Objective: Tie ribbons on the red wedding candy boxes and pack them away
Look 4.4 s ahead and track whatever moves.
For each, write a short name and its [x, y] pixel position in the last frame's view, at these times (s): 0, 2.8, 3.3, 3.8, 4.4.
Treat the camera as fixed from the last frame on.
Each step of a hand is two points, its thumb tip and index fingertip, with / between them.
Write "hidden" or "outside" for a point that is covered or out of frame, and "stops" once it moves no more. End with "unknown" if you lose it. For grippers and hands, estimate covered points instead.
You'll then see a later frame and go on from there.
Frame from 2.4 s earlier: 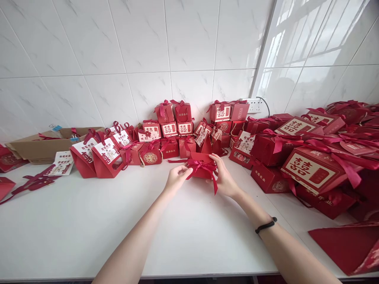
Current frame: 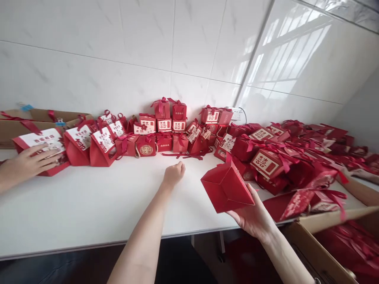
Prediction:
red candy box with round gold emblem and rope handle: [146, 146] [146, 146] [146, 146] [146, 148] [186, 166]
left hand: [182, 166]/[182, 169] [182, 174]/[183, 175] [180, 172]/[180, 170] [163, 157]/[164, 154] [178, 157]/[171, 150]

